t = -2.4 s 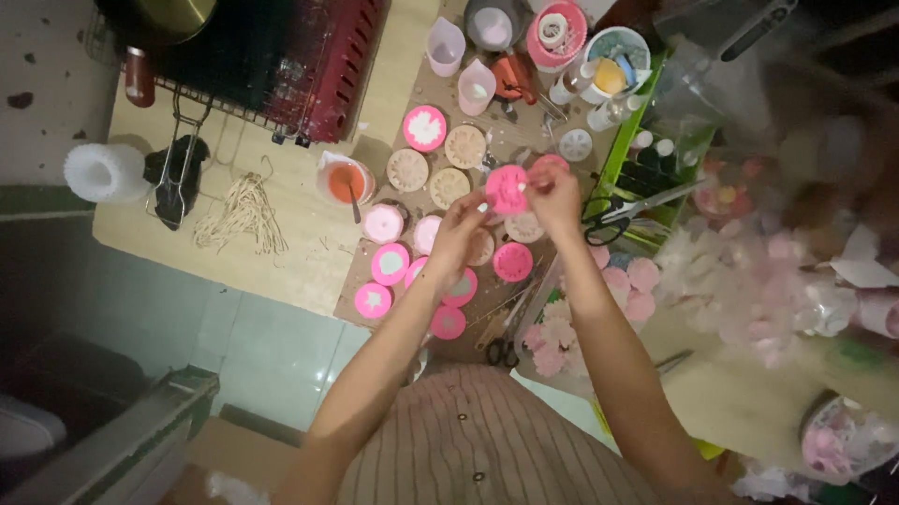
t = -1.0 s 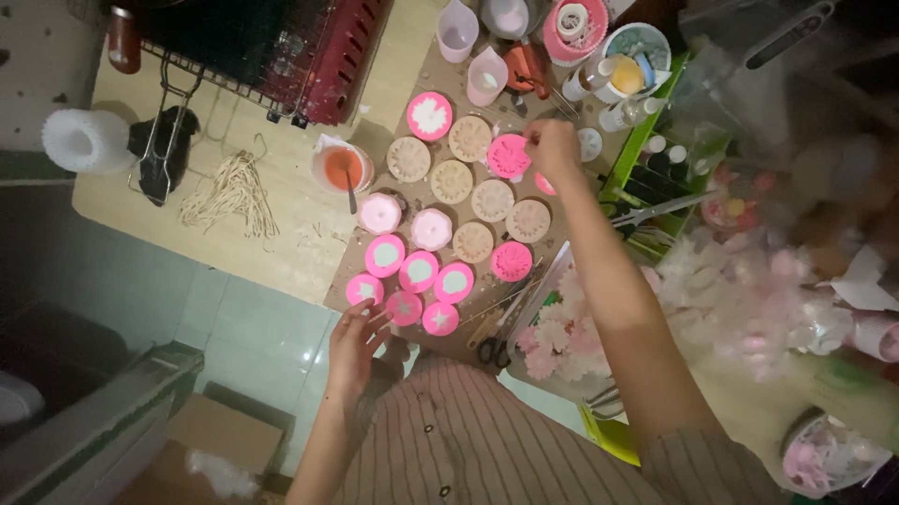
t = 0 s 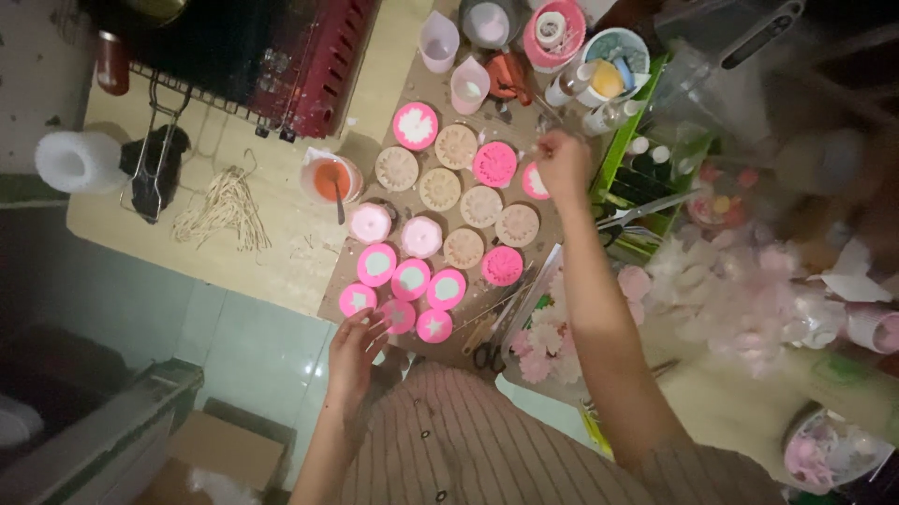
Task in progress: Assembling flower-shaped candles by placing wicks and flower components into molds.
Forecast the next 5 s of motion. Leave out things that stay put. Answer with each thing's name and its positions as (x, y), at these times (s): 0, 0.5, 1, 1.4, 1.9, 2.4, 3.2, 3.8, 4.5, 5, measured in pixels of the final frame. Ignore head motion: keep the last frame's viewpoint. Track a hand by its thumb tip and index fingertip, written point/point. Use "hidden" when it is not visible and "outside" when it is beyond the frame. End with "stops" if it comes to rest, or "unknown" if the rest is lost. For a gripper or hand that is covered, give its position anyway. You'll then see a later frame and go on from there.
pink silicone flower mold: (537, 180) (538, 182) (472, 379) (467, 463) (474, 482) (491, 462) (491, 483) (490, 458) (501, 455) (504, 436)
white wax flower candle: (538, 180) (539, 178) (479, 333) (475, 383) (482, 385) (493, 367) (491, 392) (488, 379) (502, 376) (504, 361)
left hand: (363, 321)/(370, 308) (415, 293)/(421, 289) (475, 351)/(489, 322) (473, 414)/(496, 385) (481, 414)/(498, 388) (494, 397)/(516, 361) (482, 421)/(512, 394) (485, 382)/(507, 362) (498, 389)/(518, 367) (508, 381)/(521, 351)
right hand: (538, 147)/(541, 140) (517, 191)/(554, 168) (500, 335)/(513, 323) (518, 372)/(508, 365) (504, 399)/(500, 378) (511, 396)/(505, 367) (507, 410)/(502, 402) (506, 420)/(501, 408) (511, 410)/(507, 386) (511, 393)/(513, 369)

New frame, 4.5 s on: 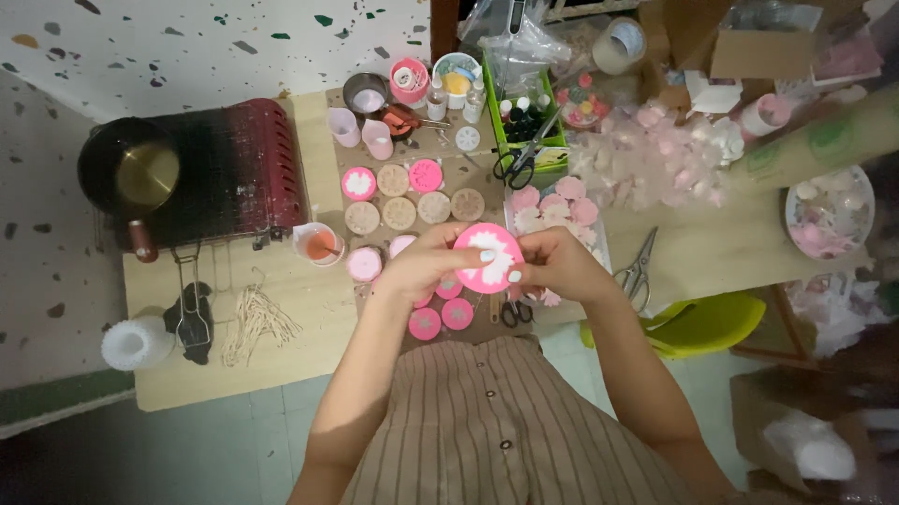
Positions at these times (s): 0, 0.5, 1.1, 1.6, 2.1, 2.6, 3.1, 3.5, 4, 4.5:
pink silicone flower mold: (487, 258) (485, 249) (484, 250) (479, 252) (478, 249) (488, 235) (492, 240) (494, 244) (484, 269) (491, 276)
white wax flower candle: (489, 258) (485, 249) (484, 251) (479, 253) (478, 252) (488, 238) (494, 243) (497, 247) (483, 266) (501, 268)
left hand: (485, 257)/(494, 244) (488, 249)/(488, 232) (484, 245)/(489, 237) (476, 240)/(482, 241) (470, 239)/(476, 235) (471, 223)/(481, 222) (461, 220)/(478, 227) (468, 233)/(473, 213) (462, 247)/(471, 250) (476, 259)/(484, 262)
right hand: (510, 276)/(501, 269) (505, 269)/(500, 257) (501, 276)/(491, 255) (501, 283)/(490, 262) (503, 275)/(497, 260) (480, 264)/(496, 212) (482, 265)/(505, 210) (486, 273)/(506, 218) (481, 289)/(497, 240) (501, 283)/(509, 252)

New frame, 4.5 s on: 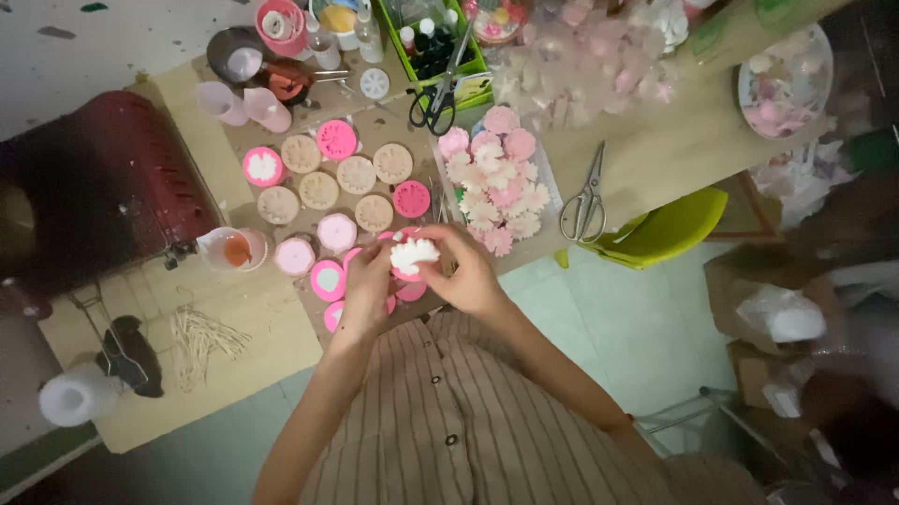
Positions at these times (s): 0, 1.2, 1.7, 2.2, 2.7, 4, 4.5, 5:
pink silicone flower mold: (410, 261) (308, 269) (178, 330) (148, 324) (145, 320) (108, 319) (151, 298) (179, 298)
white wax flower candle: (413, 254) (450, 222) (421, 227) (448, 224) (542, 223) (508, 220) stops
short candle wick: hidden hidden hidden hidden hidden (258, 321) (122, 309) (187, 297)
left hand: (394, 243)/(406, 242) (280, 284)/(288, 274) (143, 345)/(156, 328) (113, 330)/(133, 315) (115, 331)/(133, 316) (72, 335)/(86, 324) (117, 309)/(131, 291) (173, 309)/(177, 288)
right hand: (417, 270)/(418, 235) (474, 246)/(466, 236) (425, 241)/(425, 204) (450, 244)/(462, 217) (537, 231)/(558, 220) (263, 321)/(262, 314) (133, 320)/(121, 297) (194, 315)/(198, 280)

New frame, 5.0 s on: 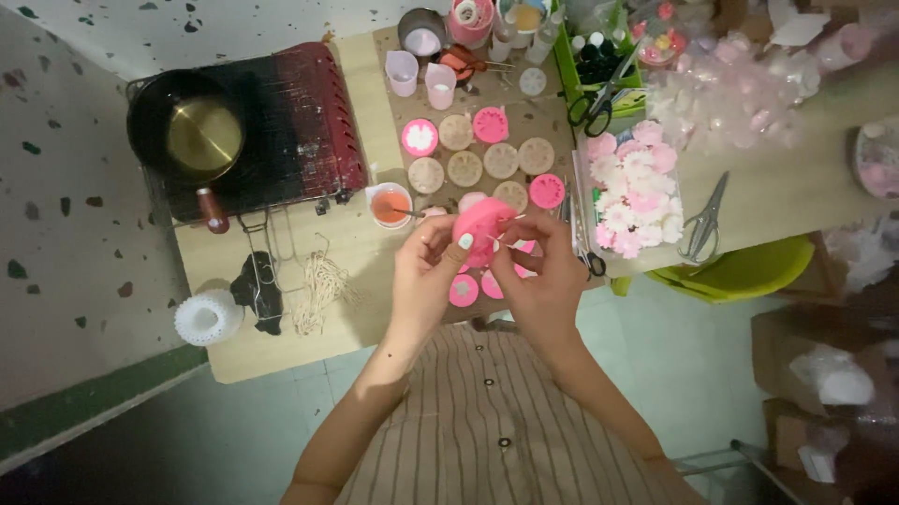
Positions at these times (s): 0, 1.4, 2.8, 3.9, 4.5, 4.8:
pink silicone flower mold: (482, 231) (479, 245) (532, 260) (533, 260) (554, 248) (554, 247)
thin wooden skewer: (556, 226) (556, 226) (644, 220) (639, 255) hidden hidden
short candle wick: (500, 231) (491, 247) (542, 259) (540, 259) hidden hidden
left hand: (468, 240)/(467, 223) (471, 250)/(467, 232) (522, 261)/(519, 205) (526, 256)/(515, 213) (535, 247)/(532, 229) (543, 250)/(537, 231)
right hand: (498, 248)/(519, 218) (509, 244)/(519, 222) (576, 247)/(591, 236) (561, 261)/(574, 249) (567, 261)/(568, 247) (560, 255)/(564, 246)

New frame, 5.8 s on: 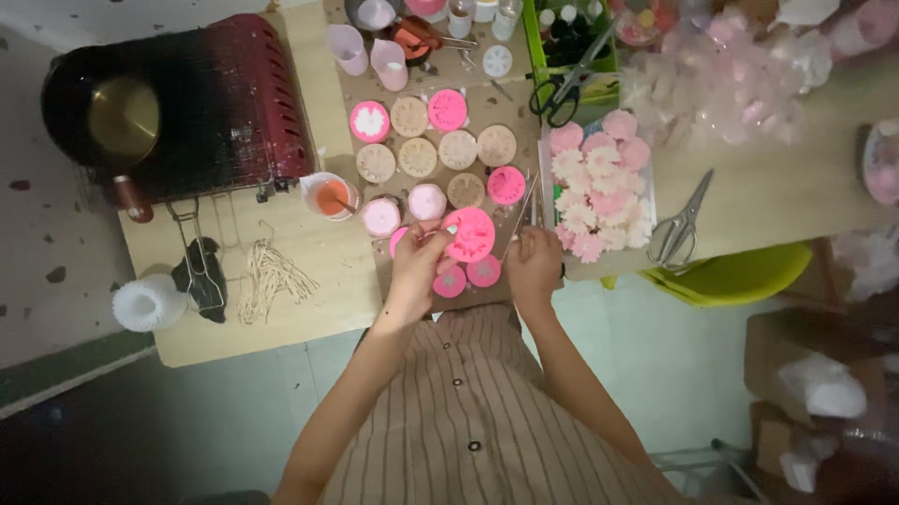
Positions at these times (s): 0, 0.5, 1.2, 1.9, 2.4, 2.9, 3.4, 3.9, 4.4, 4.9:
pink silicone flower mold: (468, 234) (470, 219) (477, 184) (481, 101) (484, 100) (483, 94) (482, 94) (484, 93) (475, 86) (475, 86)
thin wooden skewer: (523, 208) hidden hidden hidden hidden (494, 188) (494, 188) (494, 188) hidden hidden
short candle wick: hidden (471, 223) (480, 189) hidden hidden hidden hidden hidden hidden hidden
left hand: (448, 233)/(444, 224) (457, 218)/(455, 211) (458, 192)/(453, 187) (398, 220)/(399, 209) (391, 237)/(395, 220) (379, 244)/(384, 229) (378, 241)/(382, 229) (374, 245)/(377, 232) (381, 261)/(395, 262) (315, 190)/(322, 171)
right hand: (517, 242)/(525, 233) (475, 226)/(479, 212) (507, 181)/(506, 186) (492, 105)/(499, 114) (490, 105)/(500, 112) (490, 82)/(487, 78) (496, 98)/(510, 91) (501, 92)/(504, 86) (347, 126)/(367, 74) (344, 156)/(339, 85)

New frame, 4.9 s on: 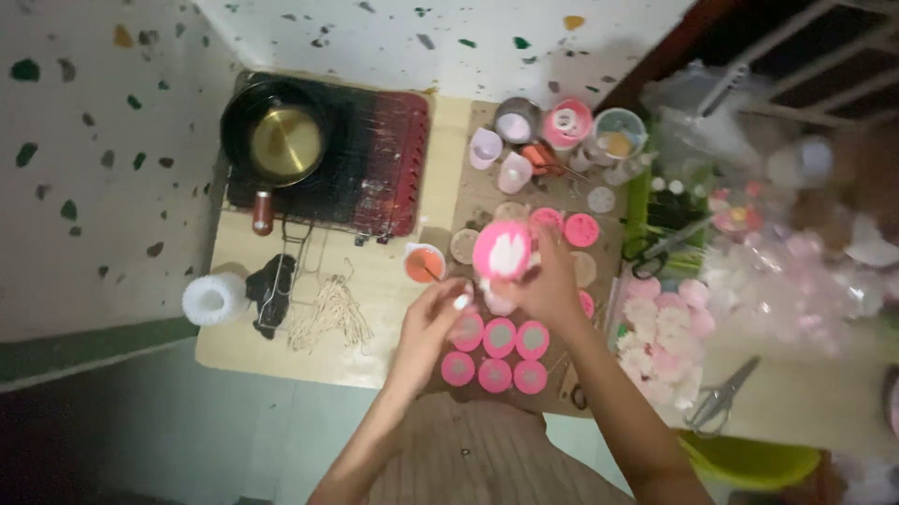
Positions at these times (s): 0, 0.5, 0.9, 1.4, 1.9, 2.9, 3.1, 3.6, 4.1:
pink mold with white wax flower: (503, 252) (560, 382) (608, 438) (623, 416) (633, 407) (623, 423) (638, 385) (632, 414) (637, 406)
left hand: (460, 300)/(465, 280) (557, 386)/(557, 359) (600, 437)/(612, 408) (615, 409)/(624, 397) (627, 398)/(635, 375) (612, 397)/(618, 380) (627, 374)/(635, 357) (618, 398)/(628, 378) (631, 382)/(638, 369)
right hand: (494, 279)/(519, 226) (567, 352)/(582, 367) (626, 399)/(606, 396) (620, 410)/(619, 406) (618, 401)/(612, 391) (624, 440)/(616, 418) (636, 390)/(631, 376) (640, 414)/(624, 403) (630, 417)/(626, 407)

